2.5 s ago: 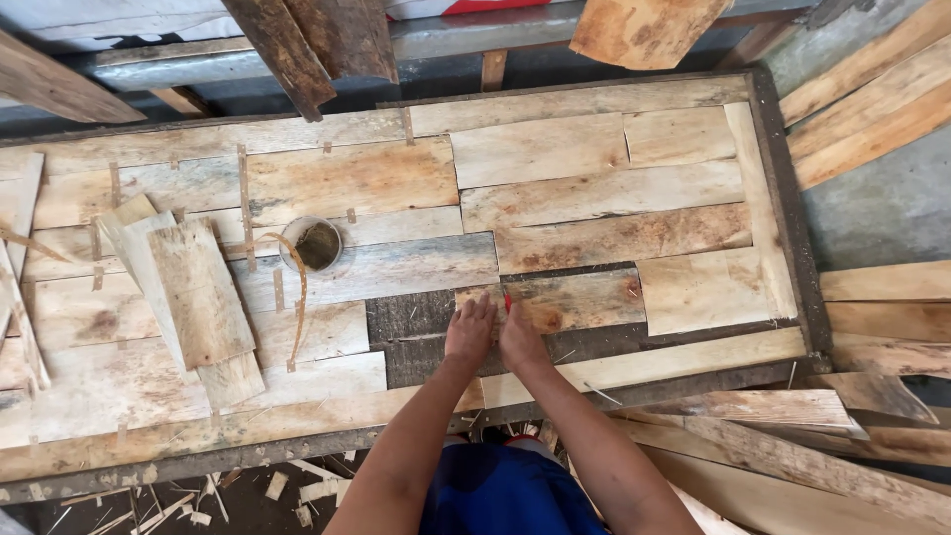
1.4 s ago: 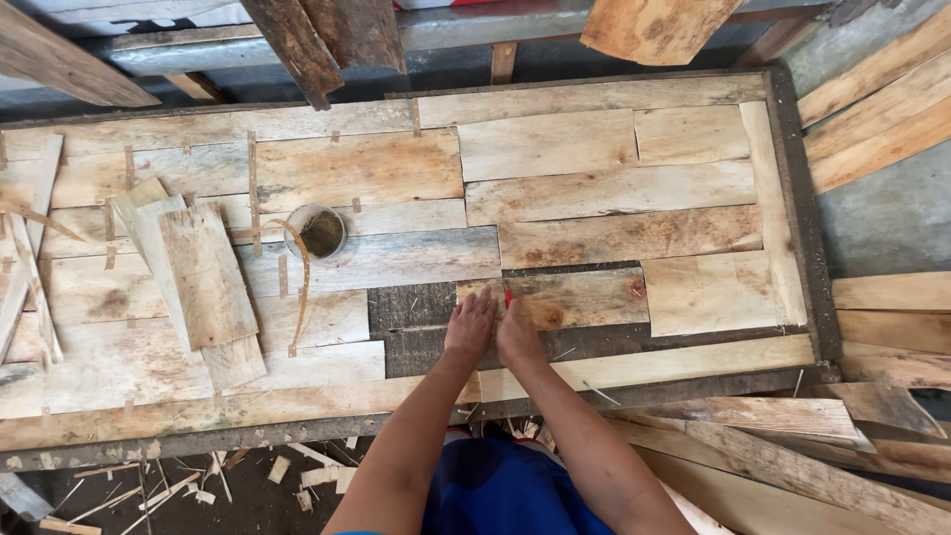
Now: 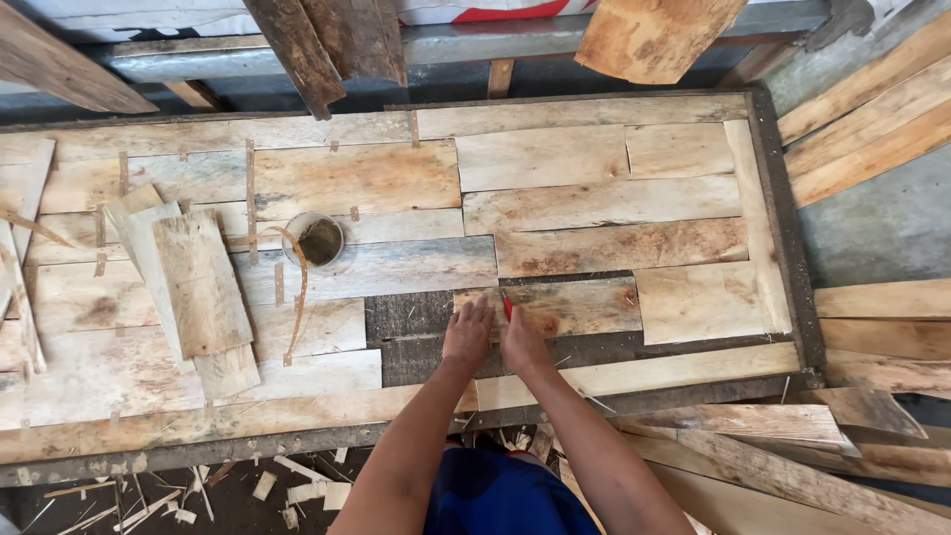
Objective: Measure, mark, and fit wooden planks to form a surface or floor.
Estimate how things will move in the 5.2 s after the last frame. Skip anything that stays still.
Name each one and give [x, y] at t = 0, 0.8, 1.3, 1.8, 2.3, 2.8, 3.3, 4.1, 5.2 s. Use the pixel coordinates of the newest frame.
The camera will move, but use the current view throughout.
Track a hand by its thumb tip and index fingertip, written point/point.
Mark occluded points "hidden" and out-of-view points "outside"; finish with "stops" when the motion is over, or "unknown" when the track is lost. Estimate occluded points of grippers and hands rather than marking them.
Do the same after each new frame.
red utility knife: [507, 306] [505, 303] [504, 305] [505, 306] [505, 309] [505, 317] [506, 324] [508, 336] [511, 310]
right hand: [504, 325]/[515, 312] [507, 326]/[513, 309] [506, 329]/[515, 306] [502, 333]/[514, 311] [500, 333]/[511, 316] [503, 341]/[514, 320] [503, 349]/[517, 328] [502, 366]/[516, 349] [509, 326]/[522, 294]

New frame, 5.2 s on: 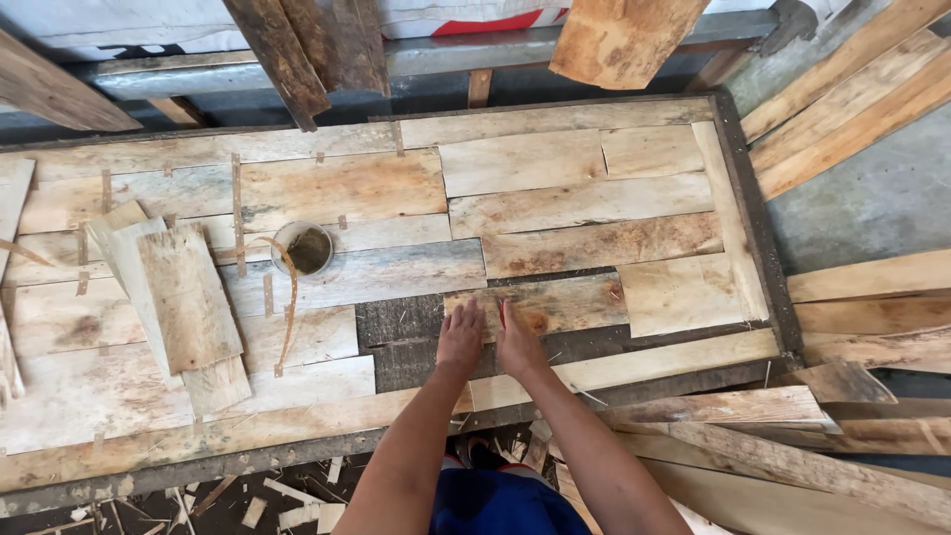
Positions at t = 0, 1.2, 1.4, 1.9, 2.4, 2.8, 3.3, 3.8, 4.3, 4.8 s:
red utility knife: [501, 312] [496, 302] [495, 302] [493, 302] [490, 309] [494, 324] [498, 346] [504, 361] [496, 306] [496, 303]
right hand: [500, 328]/[511, 296] [494, 317]/[505, 287] [494, 316]/[506, 285] [493, 319]/[501, 286] [494, 326]/[500, 293] [496, 349]/[501, 313] [499, 374]/[507, 333] [504, 387]/[511, 349] [496, 323]/[505, 292] [495, 319]/[502, 288]

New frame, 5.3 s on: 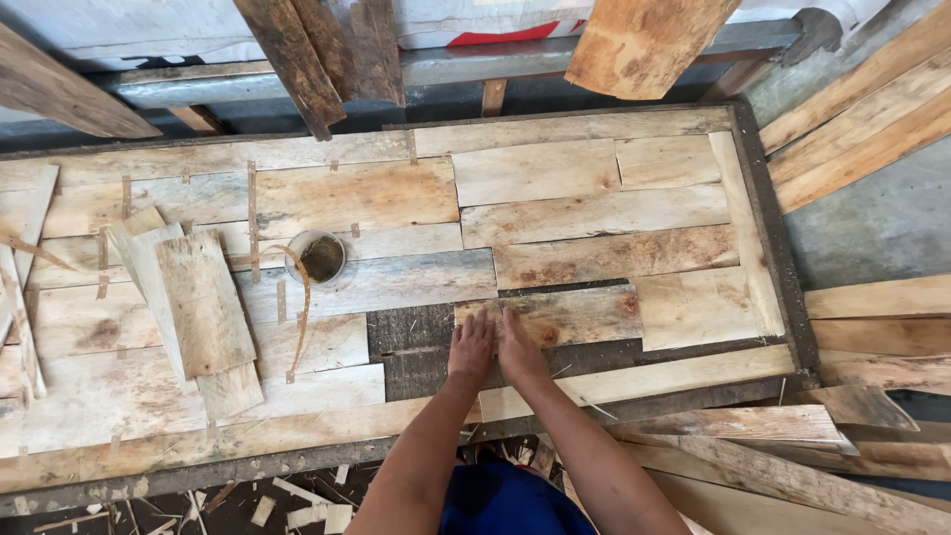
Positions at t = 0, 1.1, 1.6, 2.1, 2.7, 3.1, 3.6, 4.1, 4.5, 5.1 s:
red utility knife: [504, 318] [513, 366] [521, 367] [508, 317] [505, 315] [505, 333] [509, 354] [511, 368] [513, 374] [533, 327]
right hand: [504, 339]/[509, 306] [511, 399]/[521, 356] [522, 393]/[533, 356] [507, 334]/[516, 302] [506, 338]/[512, 304] [508, 357]/[513, 318] [508, 383]/[518, 341] [510, 398]/[521, 358] [515, 406]/[520, 364] [530, 345]/[539, 339]

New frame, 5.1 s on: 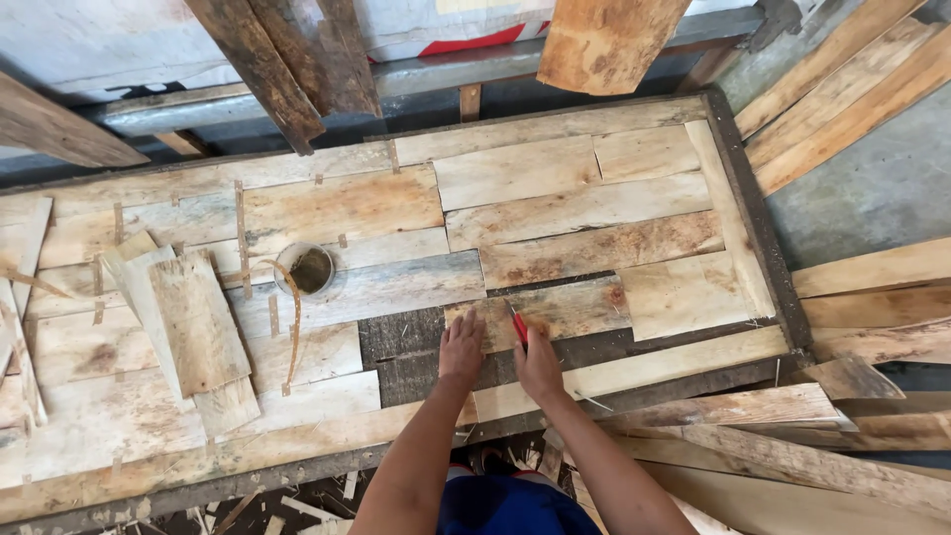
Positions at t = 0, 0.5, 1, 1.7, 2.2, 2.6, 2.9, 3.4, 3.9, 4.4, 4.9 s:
red utility knife: [519, 324] [518, 310] [519, 312] [517, 317] [523, 318] [522, 319] [525, 320] [528, 295] [538, 323] [531, 334] [525, 326]
short knotty wood plank: [539, 314] [538, 317] [560, 313] [558, 317] [558, 312] [557, 311] [555, 314] [517, 355] [474, 361] [439, 346] [442, 341]
small wood offcut: hidden hidden [481, 318] [515, 431] hidden hidden hidden hidden hidden hidden hidden
left hand: [479, 356]/[481, 319] [464, 340]/[438, 318] [479, 321]/[471, 312] [506, 407]/[503, 410] [496, 357]/[486, 346] [503, 341]/[489, 338] [495, 341]/[492, 342] [454, 309]/[456, 307] [463, 328]/[461, 326] [459, 320]/[460, 312] [491, 350]/[495, 316]
right hand: [516, 342]/[526, 335] [516, 328]/[527, 311] [517, 332]/[526, 316] [516, 332]/[524, 322] [521, 334]/[529, 320] [524, 336]/[531, 324] [525, 335]/[532, 324] [524, 311]/[531, 302] [516, 331]/[526, 326] [516, 350]/[522, 343] [521, 342]/[533, 308]

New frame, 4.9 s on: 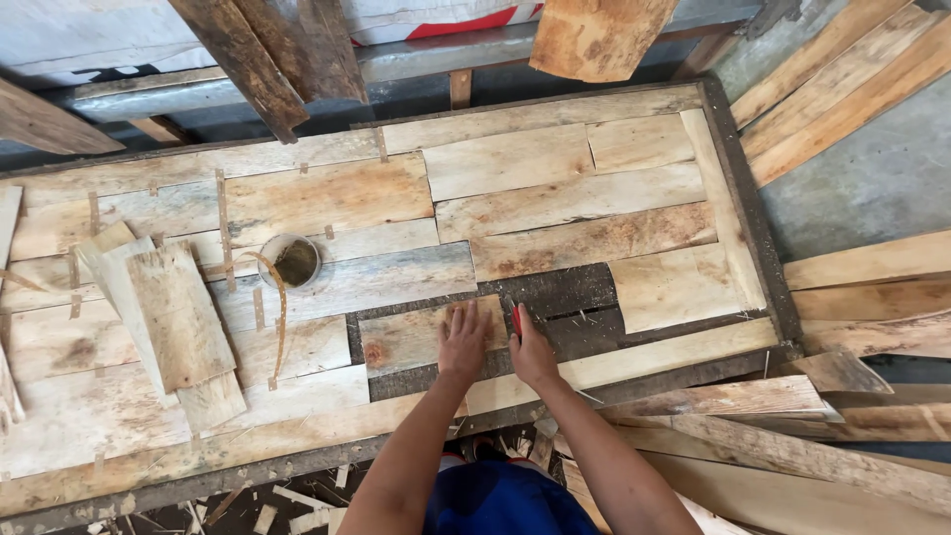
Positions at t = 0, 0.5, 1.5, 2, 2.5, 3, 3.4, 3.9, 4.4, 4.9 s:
red utility knife: [517, 320] [508, 313] [515, 320] [506, 315] [531, 352] [566, 321] [584, 303] [573, 301] [630, 285] [652, 274]
short knotty wood plank: [432, 334] [432, 335] [433, 335] [432, 336] [431, 335] [433, 332] [431, 331] [450, 332] [509, 316] [553, 302]
left hand: [482, 343]/[487, 309] [478, 347]/[485, 309] [479, 345]/[486, 308] [479, 343]/[486, 309] [485, 353]/[484, 310] [462, 363]/[457, 302] [459, 361]/[454, 302] [478, 360]/[472, 304] [537, 342]/[531, 288] [580, 327]/[575, 274]
right hand: [513, 335]/[525, 301] [506, 333]/[516, 297] [514, 337]/[521, 304] [506, 335]/[513, 301] [530, 362]/[534, 354] [557, 329]/[568, 336] [575, 315]/[588, 310] [577, 316]/[584, 306] [622, 291]/[630, 282] [644, 280]/[649, 279]

